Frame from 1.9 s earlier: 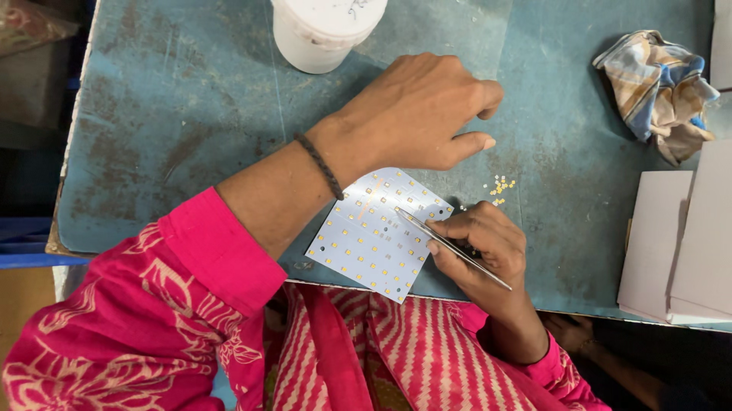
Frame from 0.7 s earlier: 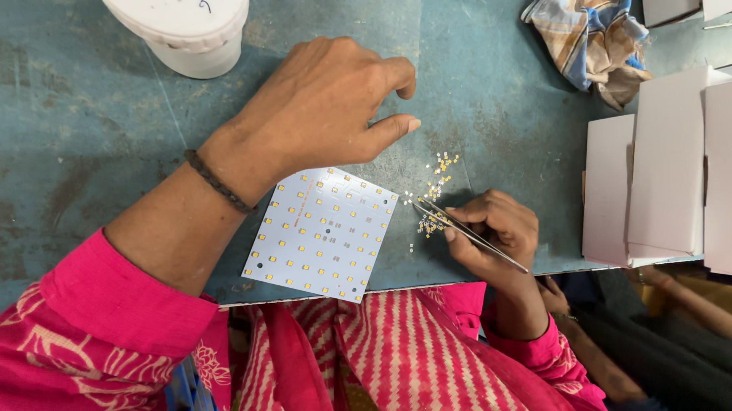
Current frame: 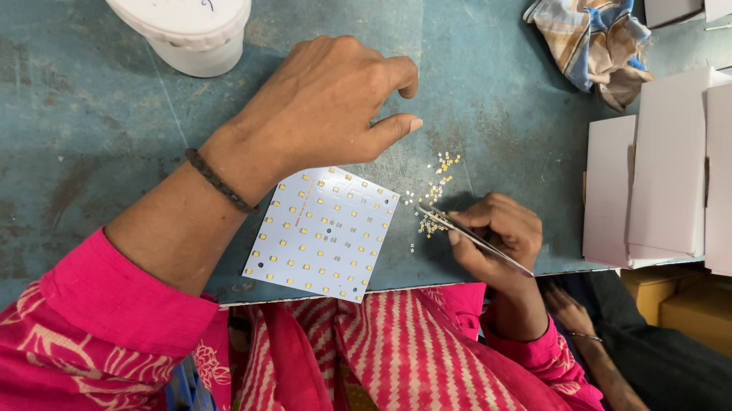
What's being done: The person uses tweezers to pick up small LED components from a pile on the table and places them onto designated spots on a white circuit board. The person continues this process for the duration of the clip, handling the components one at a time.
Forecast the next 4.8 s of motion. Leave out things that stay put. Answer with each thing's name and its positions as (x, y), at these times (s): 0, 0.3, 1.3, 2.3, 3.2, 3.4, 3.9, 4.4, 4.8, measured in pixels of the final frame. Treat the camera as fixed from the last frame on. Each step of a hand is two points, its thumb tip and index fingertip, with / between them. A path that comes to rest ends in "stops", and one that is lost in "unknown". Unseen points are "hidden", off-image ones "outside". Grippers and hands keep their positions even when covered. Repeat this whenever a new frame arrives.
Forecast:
metal tweezers: (475, 240) (476, 242) (435, 242) (434, 226) (511, 198) (505, 197) stops
right hand: (449, 229)/(461, 222) (450, 231)/(460, 221) (410, 234)/(415, 222) (410, 225)/(415, 209) (490, 181)/(493, 175) (486, 185)/(489, 178) (484, 180)/(486, 174) stops

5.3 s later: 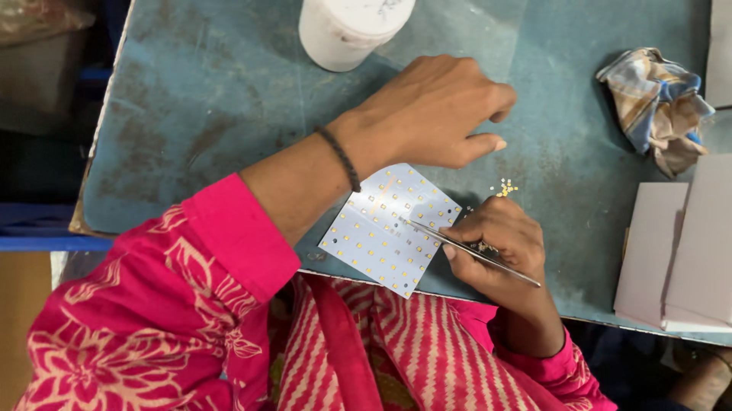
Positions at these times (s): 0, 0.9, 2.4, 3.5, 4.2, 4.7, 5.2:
metal tweezers: (474, 252) (568, 235) (475, 269) (540, 251) (462, 278) (534, 255) (532, 249)
right hand: (445, 244)/(451, 232) (551, 214)/(553, 212) (451, 262)/(460, 251) (522, 238)/(532, 232) (438, 269)/(444, 259) (515, 234)/(520, 230) (513, 236)/(524, 233)

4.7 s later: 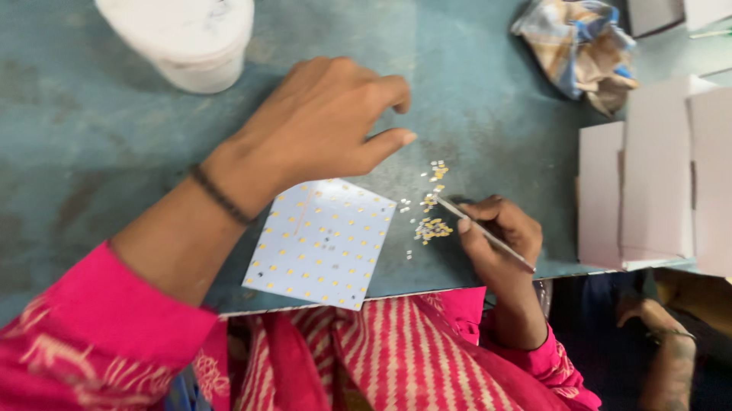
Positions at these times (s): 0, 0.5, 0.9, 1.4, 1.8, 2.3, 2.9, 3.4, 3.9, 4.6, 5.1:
metal tweezers: (485, 233) (484, 225) (489, 226) (397, 269) (391, 268) (493, 230) (477, 219) (475, 221) (422, 284) (395, 278) (403, 262)
left hand: (403, 140)/(390, 109) (401, 135)/(390, 108) (405, 135)/(394, 109) (400, 128)/(386, 98) (398, 127)/(382, 98) (398, 131)/(386, 101) (400, 129)/(389, 100) (399, 128)/(388, 101) (401, 126)/(387, 96) (399, 119)/(384, 91) (399, 117)/(383, 90)
right hand: (463, 216)/(467, 210) (463, 216)/(473, 211) (469, 218)/(479, 212) (373, 262)/(380, 252) (364, 262)/(370, 250) (472, 216)/(475, 211) (458, 209)/(465, 201) (451, 211)/(459, 198) (395, 279)/(405, 270) (372, 276)/(376, 261) (381, 259)/(385, 245)

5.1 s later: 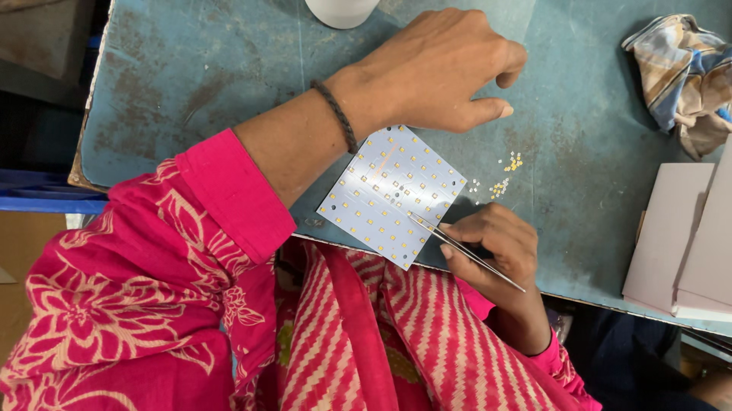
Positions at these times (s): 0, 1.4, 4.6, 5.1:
metal tweezers: (467, 251) (587, 234) hidden (633, 187)
silver foil bag: hidden hidden (102, 293) (148, 313)
left hand: (502, 110)/(494, 82) (498, 110)/(495, 78) (139, 366)/(122, 361) unknown
right hand: (444, 244)/(453, 231) (580, 218)/(577, 214) (614, 227)/(626, 218) (636, 239)/(644, 233)

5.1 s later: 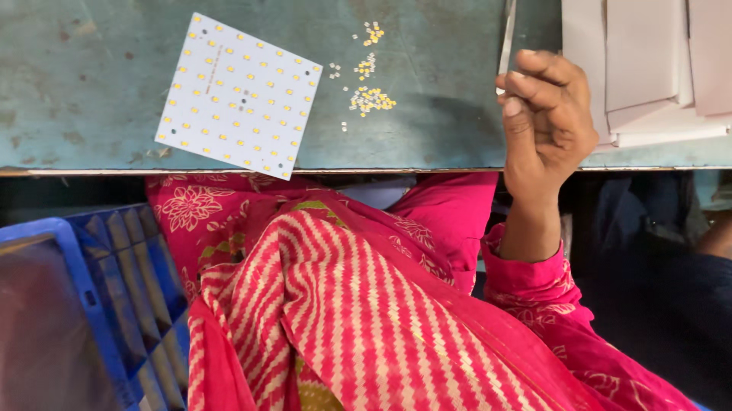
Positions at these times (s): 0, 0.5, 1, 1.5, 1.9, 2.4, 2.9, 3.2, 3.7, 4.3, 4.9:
pile of small yellow LED chips: (367, 80) (367, 80) (367, 80) (367, 80) (367, 80) (367, 80) (367, 80) (367, 80) (343, 89) (342, 114) (354, 161)
silver foil bag: (105, 332) (130, 335) (278, 287) (312, 222) (304, 204) (339, 210) (364, 214) (361, 199) (353, 194) (354, 197) (354, 210)
right hand: (513, 93)/(515, 82) (319, 288)/(267, 297) (365, 234)/(352, 222) (390, 199)/(386, 193) (406, 183)/(401, 179) (417, 225)/(401, 209) (398, 257)/(376, 235) outside outside/(318, 14) (357, 31)/(340, 52) (340, 133)/(337, 168)

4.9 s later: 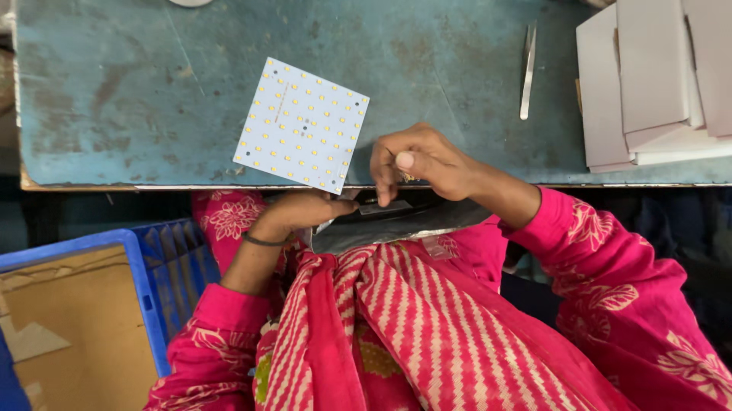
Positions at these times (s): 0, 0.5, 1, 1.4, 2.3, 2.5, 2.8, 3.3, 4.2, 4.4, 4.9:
silver foil bag: (395, 221) (387, 226) (370, 214) (390, 214) (348, 213) (345, 207) (317, 200) (304, 212) (330, 316) (319, 319) (271, 294)
left hand: (355, 208)/(358, 188) (357, 213)/(348, 208) (353, 213)/(371, 185) (337, 229)/(373, 198) (345, 236)/(342, 235) (352, 229)/(342, 221) (341, 211)/(335, 215) (306, 255)/(299, 258) (339, 314)/(330, 298) (329, 317)/(322, 300) (304, 299)/(304, 282)
right hand: (401, 154)/(391, 183) (436, 180)/(423, 206) (412, 218)/(409, 227) (414, 234)/(397, 215) (404, 219)/(394, 205) (392, 104)/(384, 86) (380, 32)/(372, 12) (363, 47)/(368, 13) (401, 182)/(388, 166) (351, 174)/(336, 162) (331, 163)/(317, 162)

